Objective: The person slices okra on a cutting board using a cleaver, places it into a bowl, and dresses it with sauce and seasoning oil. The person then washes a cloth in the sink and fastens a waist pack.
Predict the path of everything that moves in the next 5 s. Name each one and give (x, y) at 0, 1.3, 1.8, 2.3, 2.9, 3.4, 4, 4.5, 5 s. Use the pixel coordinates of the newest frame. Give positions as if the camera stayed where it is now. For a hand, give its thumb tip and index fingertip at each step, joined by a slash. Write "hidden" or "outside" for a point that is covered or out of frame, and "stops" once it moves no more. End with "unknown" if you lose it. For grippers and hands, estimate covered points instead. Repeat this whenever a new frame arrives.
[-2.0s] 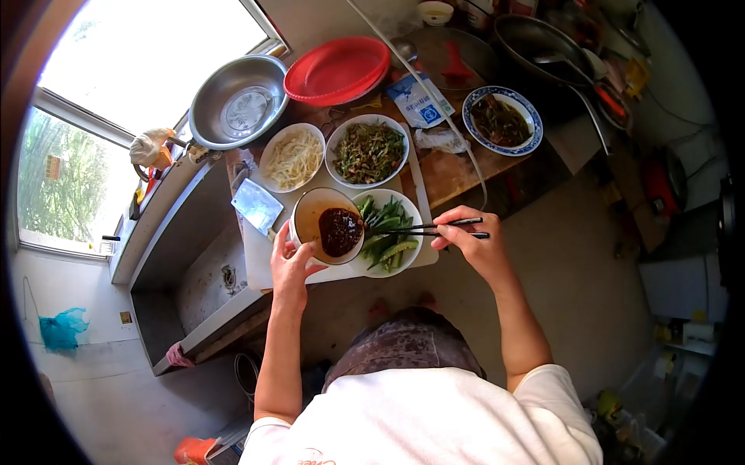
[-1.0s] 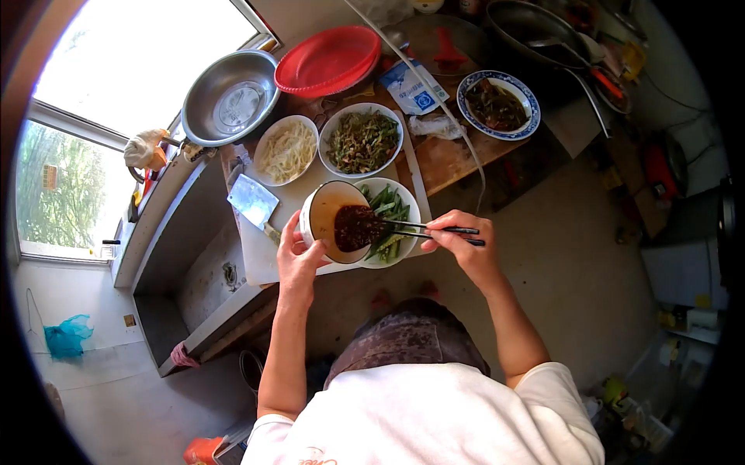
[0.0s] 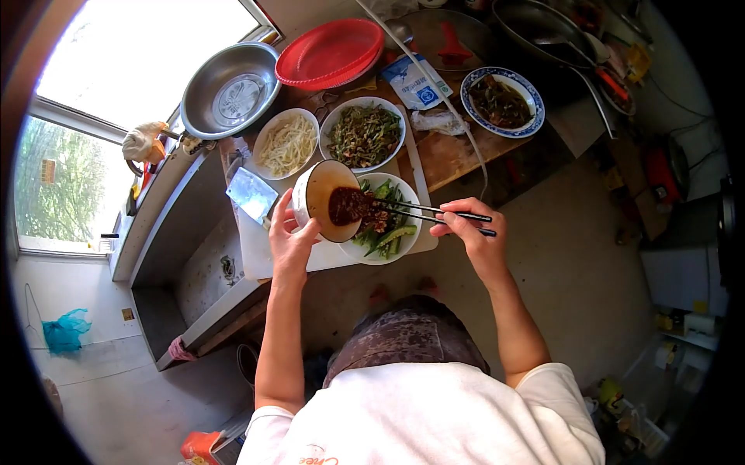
small white sauce bowl: (327, 201) (333, 213) (344, 204) (324, 209) (331, 209) (333, 208) (322, 209) (317, 210) (285, 226)
pair of black chopsticks: (435, 214) (432, 236) (445, 218) (436, 222) (420, 214) (415, 222) (404, 242) (424, 232) (425, 233)
left hand: (318, 221)/(293, 190) (323, 236)/(299, 203) (339, 231)/(313, 186) (326, 238)/(297, 193) (333, 244)/(310, 192) (324, 239)/(300, 188) (309, 236)/(284, 189) (306, 232)/(281, 196) (260, 242)/(267, 234)
right hand: (448, 214)/(443, 210) (444, 235)/(437, 234) (459, 220)/(452, 218) (446, 221)/(440, 220) (452, 217)/(445, 212) (454, 220)/(448, 217) (434, 252)/(435, 251) (451, 248)/(452, 246) (451, 233)/(447, 234)

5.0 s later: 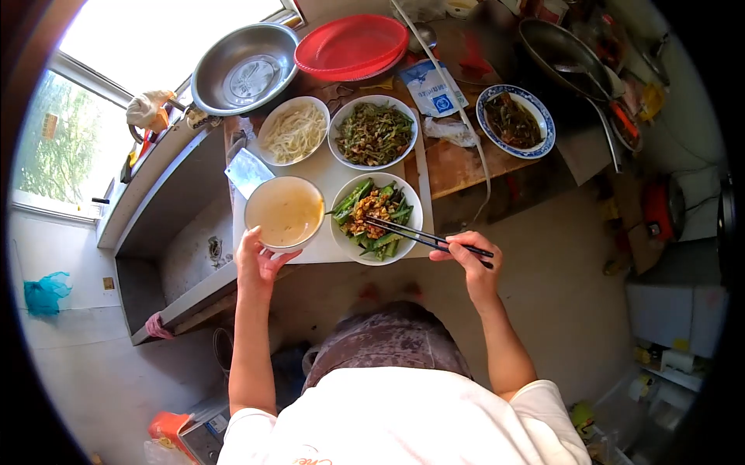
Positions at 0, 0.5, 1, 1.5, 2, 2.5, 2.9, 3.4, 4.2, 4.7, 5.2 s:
small white sauce bowl: (284, 214) (244, 232) stops
pair of black chopsticks: (428, 239) (431, 243) (439, 266) (416, 241) (427, 238) (406, 238) (436, 251) (446, 256) (457, 259) (442, 259) (375, 267)
left hand: (257, 227)/(264, 220) (231, 252)/(239, 246) (232, 251)/(240, 247) (233, 256)/(244, 253) (221, 262)/(241, 257) (229, 274)/(243, 271) (245, 282)/(254, 279) (270, 283)/(276, 279) (284, 281)/(288, 280) (302, 281)/(307, 283) (299, 286)/(304, 288)
right hand: (454, 243)/(449, 243) (460, 245)/(456, 247) (462, 268)/(459, 268) (435, 253)/(432, 251) (454, 244)/(449, 243) (428, 243)/(423, 242) (464, 252)/(459, 252) (472, 257)/(469, 259) (481, 257)/(478, 263) (463, 268)/(463, 273) (387, 294)/(390, 291)

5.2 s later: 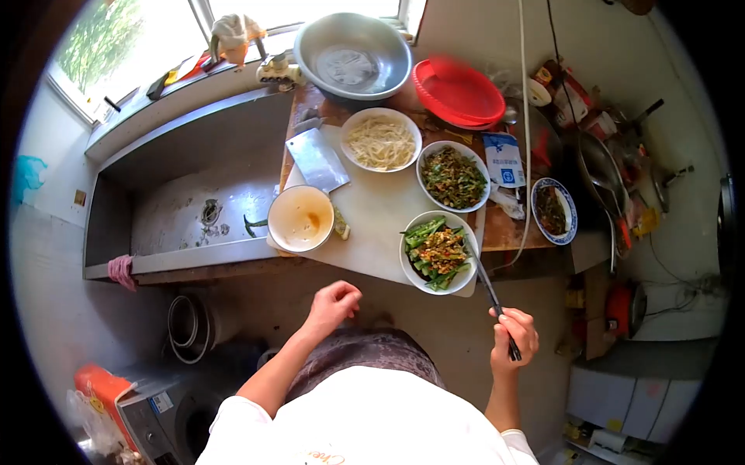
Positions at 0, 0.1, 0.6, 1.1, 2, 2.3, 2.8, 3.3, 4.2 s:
pair of black chopsticks: (491, 296) (479, 286) (311, 217) stops
seasoning oil bottle with gold cap and red label: hidden hidden hidden hidden (596, 104) (596, 104) (596, 104) (592, 105) (672, 144)
left hand: (356, 293)/(357, 295) (329, 276)/(330, 275) (292, 238)/(286, 218) (265, 244)/(267, 243) (558, 209)/(557, 207) (587, 180)/(585, 177) (605, 109)/(600, 105) (596, 96)/(592, 85) (678, 112)/(669, 100)
right hand: (492, 319)/(498, 317) (476, 314)/(484, 308) (322, 259)/(317, 247) (359, 257)/(352, 240) (624, 253)/(626, 248) (614, 254)/(615, 247) (629, 267)/(623, 263) (636, 265)/(628, 256) (665, 226)/(669, 214)

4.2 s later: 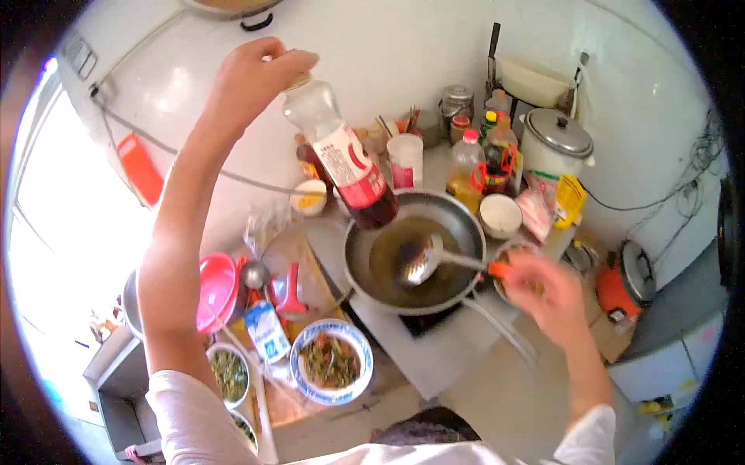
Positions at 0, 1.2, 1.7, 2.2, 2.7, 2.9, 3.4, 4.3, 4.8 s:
seasoning oil bottle with gold cap and red label: (342, 153) outside outside outside (249, 462) (249, 457) (244, 453) stops
left hand: (310, 61)/(284, 75) outside outside (181, 458)/(183, 449) outside outside stops
right hand: (510, 297)/(513, 260) outside outside outside (245, 464)/(208, 448) (245, 461)/(209, 445) (240, 456)/(208, 444) stops

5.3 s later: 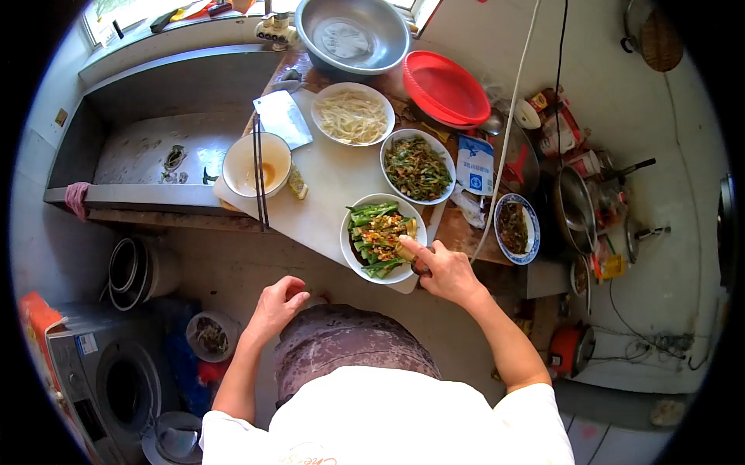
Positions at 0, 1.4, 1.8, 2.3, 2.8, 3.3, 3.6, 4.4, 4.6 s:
seasoning oil bottle with gold cap and red label: (427, 265) (423, 258) (416, 244) (412, 247) (425, 244) (426, 252) (415, 246) (430, 278) (435, 275)
left hand: (305, 294)/(301, 286) (307, 296)/(302, 287) (306, 298)/(300, 288) (307, 298)/(302, 289) (308, 295)/(302, 286) (312, 291)/(307, 282) (312, 290)/(307, 281) (314, 286)/(309, 276) (315, 278)/(312, 270)
right hand: (423, 270)/(403, 237) (420, 263)/(397, 226) (416, 251)/(392, 209) (412, 252)/(387, 213) (423, 247)/(402, 207) (422, 257)/(401, 218) (415, 251)/(391, 210) (430, 285)/(407, 247) (432, 280)/(420, 240)

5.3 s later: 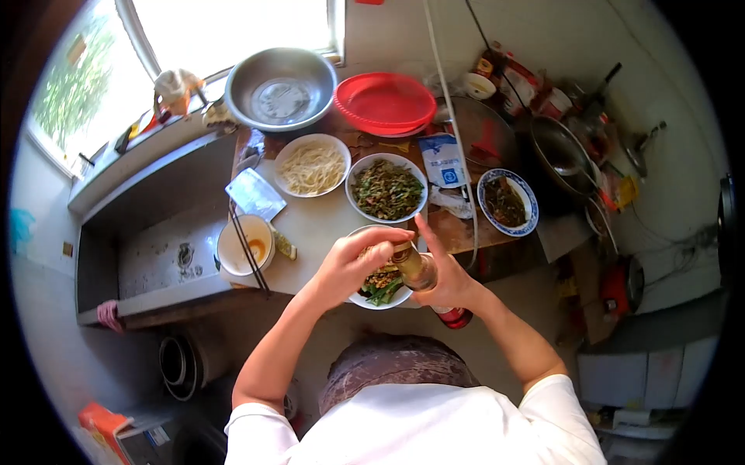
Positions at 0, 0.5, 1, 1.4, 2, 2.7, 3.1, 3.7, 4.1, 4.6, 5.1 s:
seasoning oil bottle with gold cap and red label: (428, 285) (465, 285) (543, 186) (593, 81) (556, 99) hidden hidden hidden hidden hidden hidden
beige and orange dishcloth: (176, 91) (176, 91) (176, 91) (176, 91) (176, 91) (176, 91) (176, 91) (176, 91) (176, 91) (165, 83) (125, 207)
faucet with lever handle: (219, 115) (219, 115) (219, 115) (219, 115) (219, 115) (219, 115) (219, 115) (219, 115) (209, 110) (206, 112) (193, 109)
left hand: (395, 250)/(406, 233) (446, 273)/(458, 241) (555, 181)/(546, 164) (596, 64)/(583, 54) (561, 89)/(554, 78) (583, 97)/(583, 94) (516, 138)/(508, 143) (166, 285)/(165, 281) (140, 130)/(139, 122) (143, 71)/(147, 69) (114, 176)/(122, 177)
right hand: (411, 294)/(419, 214) (435, 279)/(446, 218) (525, 212)/(547, 149) (583, 229)/(577, 206) (564, 280)/(560, 274) (545, 302)/(539, 299) (506, 315)/(502, 313) (280, 206)/(277, 206) (199, 127)/(204, 119) (209, 106)/(214, 107) (176, 137)/(175, 139)

